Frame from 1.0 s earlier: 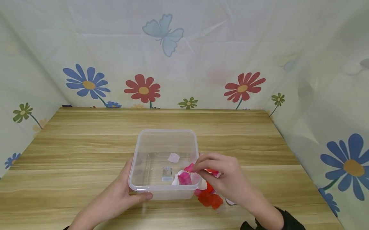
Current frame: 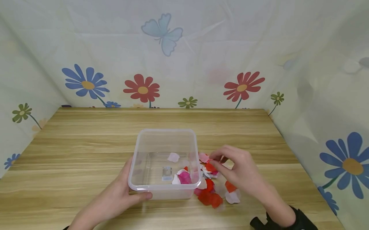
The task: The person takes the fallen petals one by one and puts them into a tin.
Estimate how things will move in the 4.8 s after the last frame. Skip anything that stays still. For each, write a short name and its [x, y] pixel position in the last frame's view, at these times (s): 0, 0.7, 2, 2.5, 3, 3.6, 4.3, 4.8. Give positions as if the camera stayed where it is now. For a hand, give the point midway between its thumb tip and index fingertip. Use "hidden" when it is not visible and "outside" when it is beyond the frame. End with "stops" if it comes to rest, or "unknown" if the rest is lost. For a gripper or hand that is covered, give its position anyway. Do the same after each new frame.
red petal: [231, 187] [231, 187] [231, 180] [222, 160] [205, 159] [194, 167] [191, 180] [191, 180]
right hand: [210, 162] [231, 182] [232, 176] [223, 160] [207, 158] [194, 165] [203, 155] [210, 174]

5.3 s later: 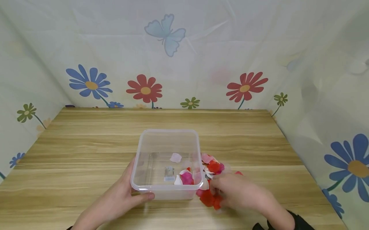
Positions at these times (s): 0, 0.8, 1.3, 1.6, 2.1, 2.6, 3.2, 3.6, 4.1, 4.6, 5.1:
red petal: [218, 203] [218, 203] [219, 194] [220, 188] [221, 179] [217, 171] [197, 161] [193, 170] [179, 170] stops
right hand: [217, 199] [220, 202] [222, 195] [222, 190] [222, 182] [218, 170] [205, 164] [197, 166] [203, 159] [207, 170] [204, 182]

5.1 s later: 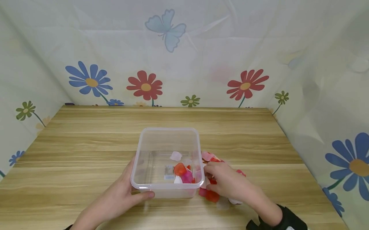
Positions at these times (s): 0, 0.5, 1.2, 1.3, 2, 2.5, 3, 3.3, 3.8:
red petal: [213, 195] [213, 195] [211, 192] [211, 192] [216, 177] [212, 164] [204, 156] [197, 159] [169, 188]
right hand: [205, 180] [209, 189] [212, 190] [213, 187] [215, 179] [215, 163] [210, 156] [202, 159] [200, 161]

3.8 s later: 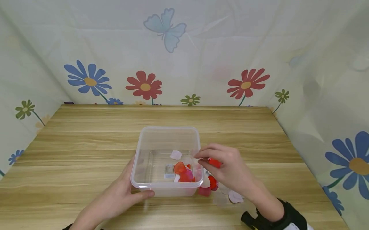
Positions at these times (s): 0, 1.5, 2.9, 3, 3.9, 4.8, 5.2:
thin pale petal: hidden hidden [228, 159] [228, 158] [202, 153] [189, 179] hidden
right hand: [200, 160] [236, 173] [228, 159] [227, 158] [206, 154] [191, 159] [210, 146]

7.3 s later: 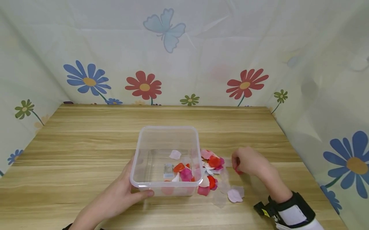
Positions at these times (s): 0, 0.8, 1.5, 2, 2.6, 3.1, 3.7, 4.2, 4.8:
deep pink petal: [238, 170] [226, 151] [200, 158] [192, 161] [187, 174] stops
red petal: [214, 162] [214, 162] [214, 162] [214, 162] [214, 162] [214, 162] [214, 162] [215, 160] [210, 147]
right hand: [239, 166] [226, 151] [202, 157] [196, 160] [210, 150] [219, 155] [218, 159] [219, 156] [217, 147]

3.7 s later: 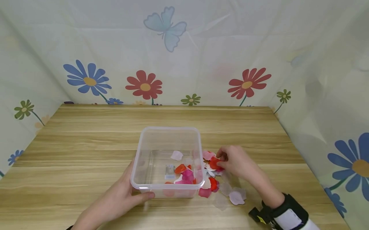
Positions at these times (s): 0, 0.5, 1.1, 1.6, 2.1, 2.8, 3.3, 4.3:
red petal: [215, 163] [216, 161] [212, 148] [195, 158] [195, 160] [195, 161] [185, 179] [185, 179]
right hand: [219, 160] [220, 157] [218, 148] [202, 157] [200, 159] [198, 157] [206, 147] [228, 172]

